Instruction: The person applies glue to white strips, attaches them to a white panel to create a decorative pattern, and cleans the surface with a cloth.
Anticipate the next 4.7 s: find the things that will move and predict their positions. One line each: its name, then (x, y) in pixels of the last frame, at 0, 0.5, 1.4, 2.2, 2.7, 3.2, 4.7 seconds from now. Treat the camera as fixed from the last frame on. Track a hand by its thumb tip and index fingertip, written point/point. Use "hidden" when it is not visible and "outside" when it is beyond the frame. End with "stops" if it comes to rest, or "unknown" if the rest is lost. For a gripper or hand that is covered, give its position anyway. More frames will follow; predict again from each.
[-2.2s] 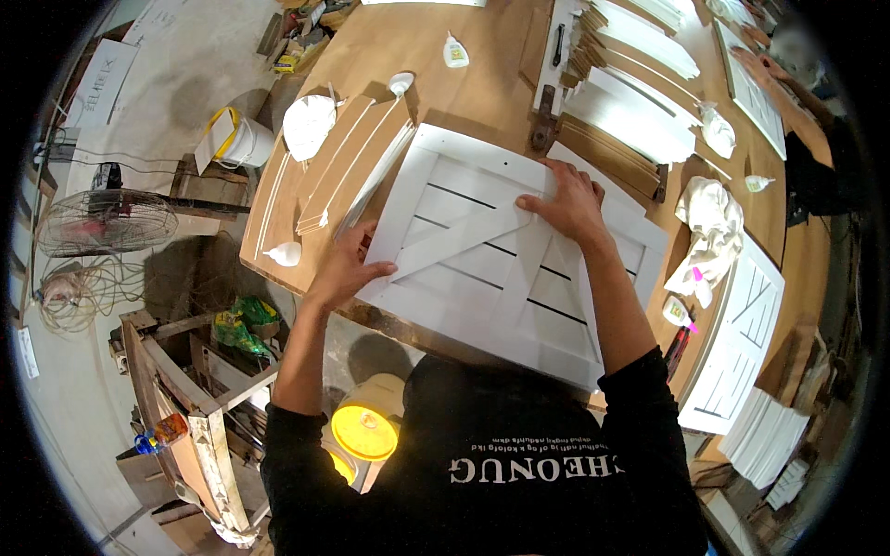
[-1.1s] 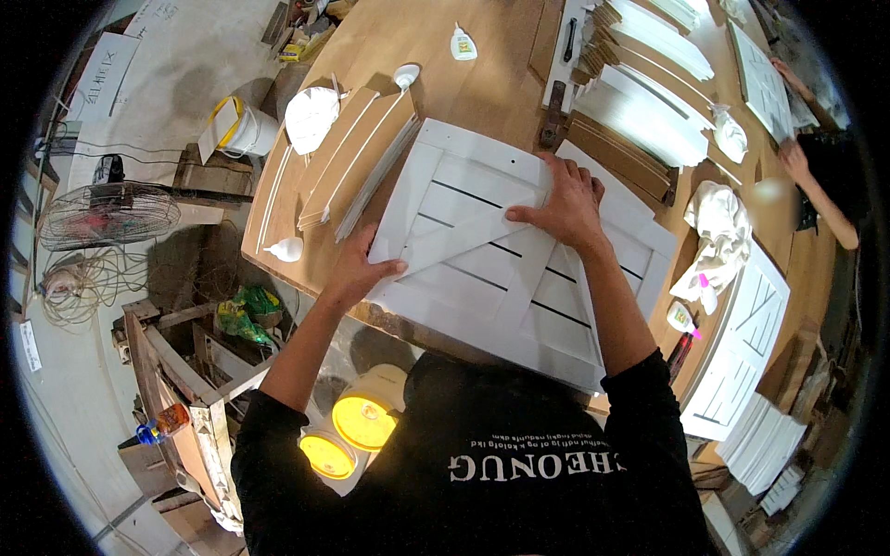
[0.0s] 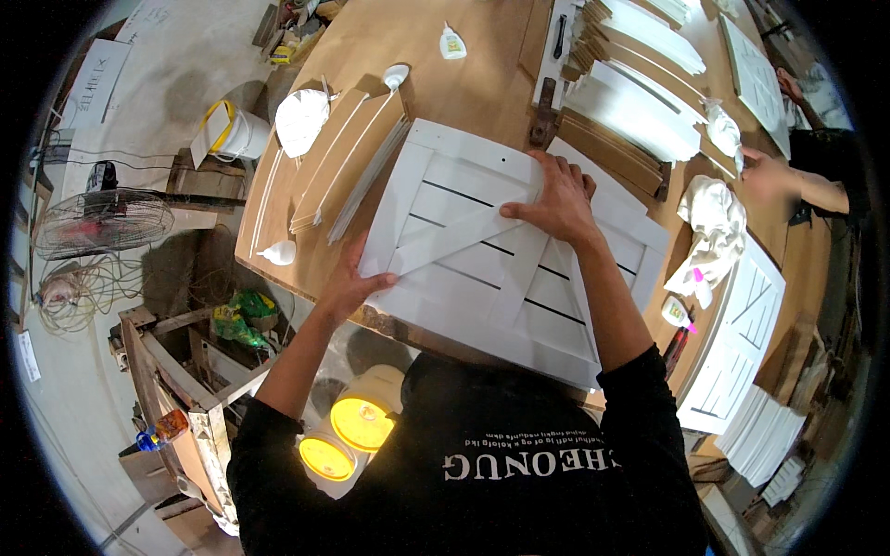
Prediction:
left hand: (399, 282)/(384, 230) (392, 278)/(372, 228) (385, 271)/(360, 229) (406, 269)/(405, 238) (410, 273)/(406, 239) (396, 267)/(390, 241) (393, 268)/(383, 232)
right hand: (508, 216)/(534, 157) (514, 186)/(535, 148) (431, 265)/(432, 235) (435, 264)/(436, 231) (435, 264)/(433, 230) (431, 265)/(432, 232) (430, 270)/(427, 233)

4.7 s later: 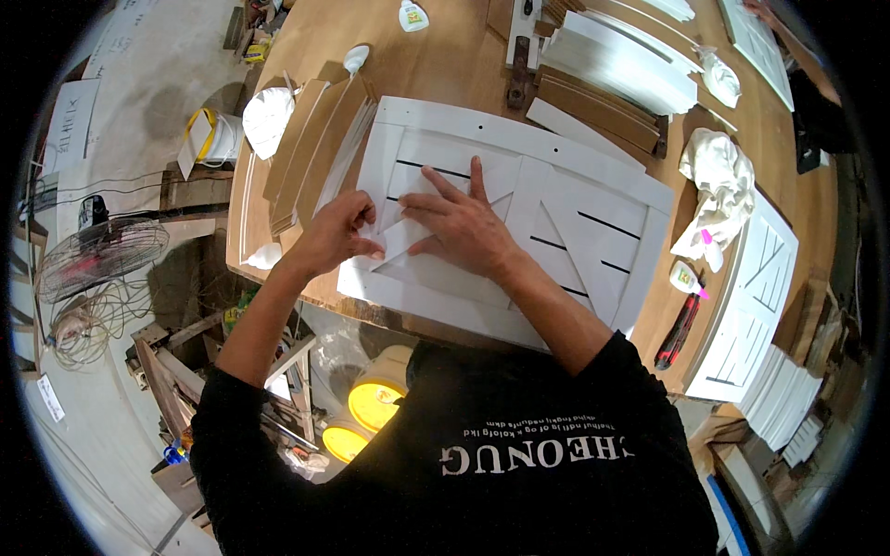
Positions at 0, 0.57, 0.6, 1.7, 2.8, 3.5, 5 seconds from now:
white decorative strip: (437, 221) (436, 220) (436, 220) (443, 219) (432, 220) (436, 219) (451, 209)

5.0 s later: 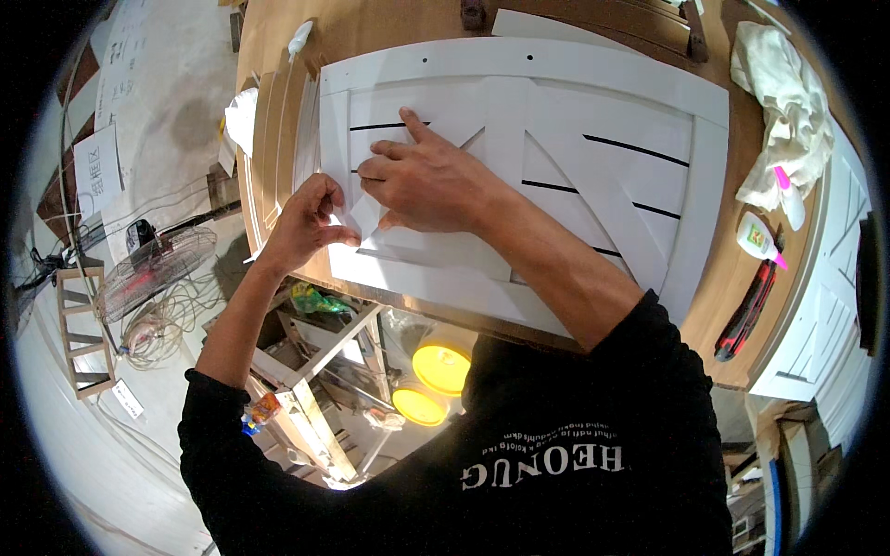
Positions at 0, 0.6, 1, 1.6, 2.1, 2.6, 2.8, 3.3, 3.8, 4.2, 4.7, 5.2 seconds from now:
left hand: (358, 241)/(335, 207) (358, 240)/(332, 206) (369, 227)/(346, 192) (366, 227)/(356, 207) (361, 243)/(349, 214) (373, 248)/(359, 214) unknown
right hand: (389, 224)/(375, 188) (394, 225)/(379, 187) (395, 203)/(371, 174) (407, 210)/(412, 192) (385, 240)/(396, 229) (392, 244)/(401, 232) (388, 240)/(396, 236) (397, 186)/(394, 171) (595, 88)/(614, 47) (518, 80)/(564, 6) (491, 131)/(549, 31) (489, 126)/(548, 29)

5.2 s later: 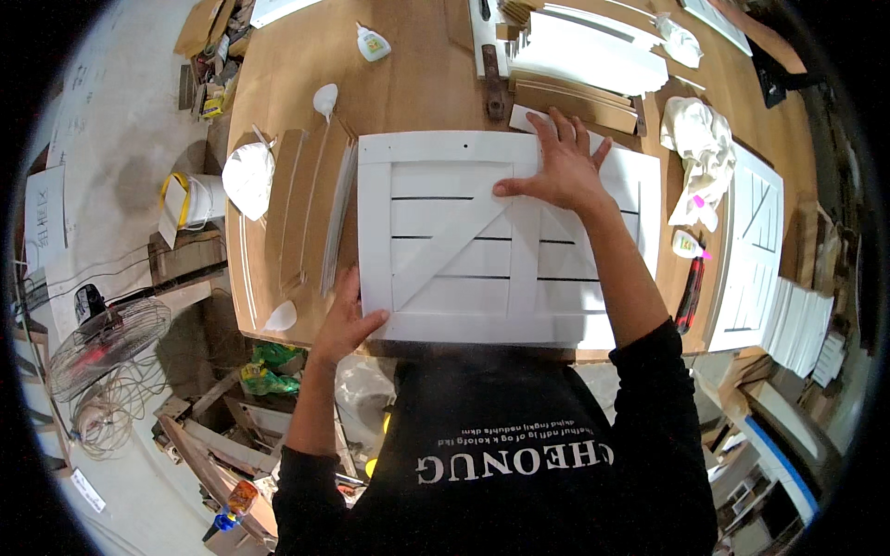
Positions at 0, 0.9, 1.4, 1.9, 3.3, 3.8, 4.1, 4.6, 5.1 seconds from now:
white slotted door panel: (512, 236) (525, 246) (512, 234) (543, 256) (519, 242) (511, 250) (519, 253) (512, 240) (512, 237)
left hand: (389, 317)/(369, 262) (437, 255)/(440, 234) (458, 241)/(475, 213) (514, 131)/(488, 63) (355, 268)/(343, 246) (365, 265)/(352, 244) (412, 294)/(414, 264) (418, 267)/(412, 240) (410, 259)/(407, 235)
right hand: (498, 197)/(537, 119) (598, 106)/(600, 124) (623, 170)/(652, 146) (792, 318)/(844, 284) (661, 256)/(662, 240) (624, 293)/(651, 264) (628, 286)/(651, 252) (618, 276)/(644, 246) (634, 277)/(651, 255)

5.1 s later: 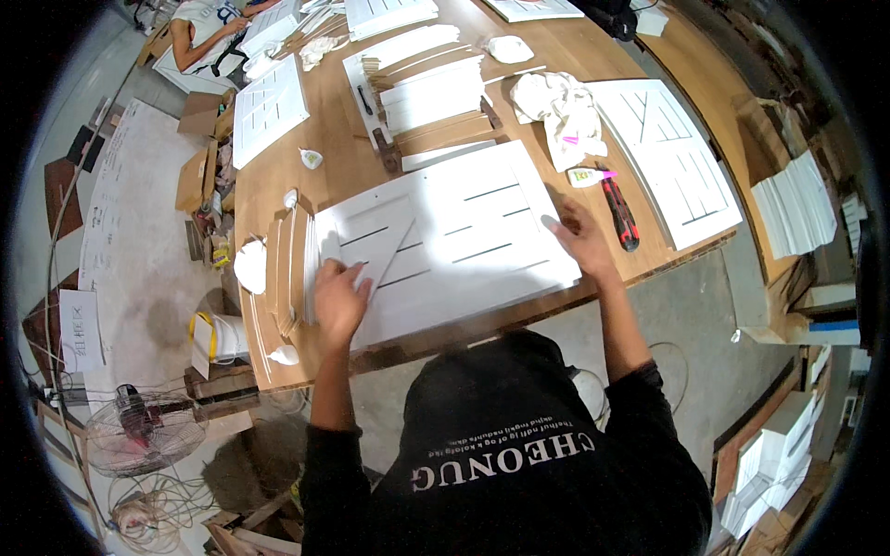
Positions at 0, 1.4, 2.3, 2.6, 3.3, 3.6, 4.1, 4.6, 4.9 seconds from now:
off-white wiping cloth: (559, 113) (559, 113) (284, 221) (360, 305) (378, 280) (467, 239) (474, 315) (511, 313) (315, 372)
white glue bottle with pink nozzle: (590, 145) (578, 185) (585, 173) stops
left hand: (364, 279)/(357, 263) (331, 313)/(350, 310) (277, 232)/(257, 214) (364, 312)/(351, 272) (378, 299)/(373, 260) (480, 261)/(488, 214) (493, 320)/(507, 300) (535, 317)/(537, 287) (338, 384)/(305, 367)
right hand: (552, 224)/(566, 205) (577, 204)/(573, 178) (464, 188)/(450, 155) (456, 221)/(452, 182) (511, 189)/(537, 148) (523, 229)/(539, 175) (528, 220)/(542, 174) (529, 223)/(542, 182) (533, 226)/(547, 181)

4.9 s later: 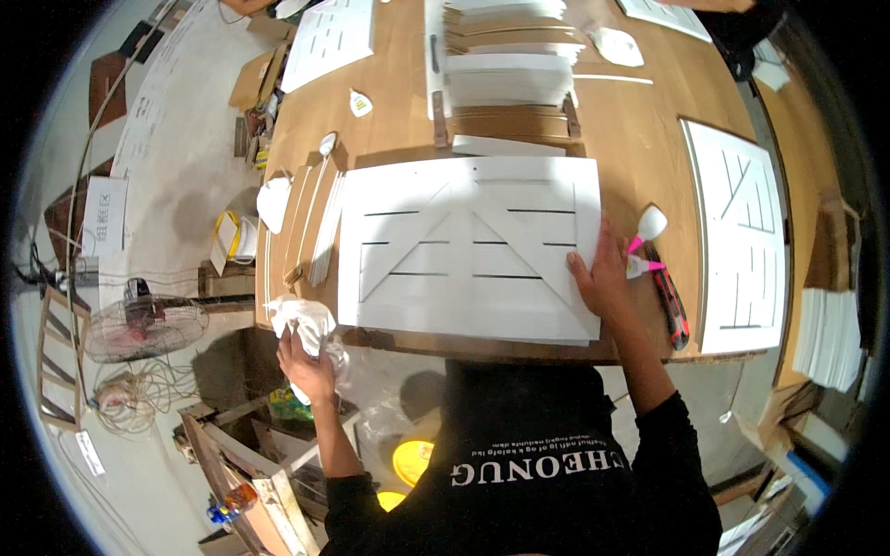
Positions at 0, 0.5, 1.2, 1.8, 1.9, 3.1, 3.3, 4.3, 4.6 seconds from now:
off-white wiping cloth: (306, 334) (522, 292) (531, 215) (363, 259) (342, 256) (391, 220) (395, 237) (690, 203) (731, 264)
left hand: (327, 345)/(300, 323) (504, 328)/(480, 267) (480, 276)/(486, 262) (378, 279)/(350, 256) (369, 274)/(337, 251) (408, 220)/(415, 201) (406, 220)/(403, 210) (656, 199)/(653, 188) (703, 349)/(701, 345)
right hand: (571, 259)/(605, 217) (536, 300)/(546, 252) (541, 221)/(518, 210) (415, 344)/(423, 294) (420, 344)/(434, 286) (530, 259)/(563, 212) (519, 260)/(552, 212) (541, 481)/(540, 483) (475, 476)/(475, 479)

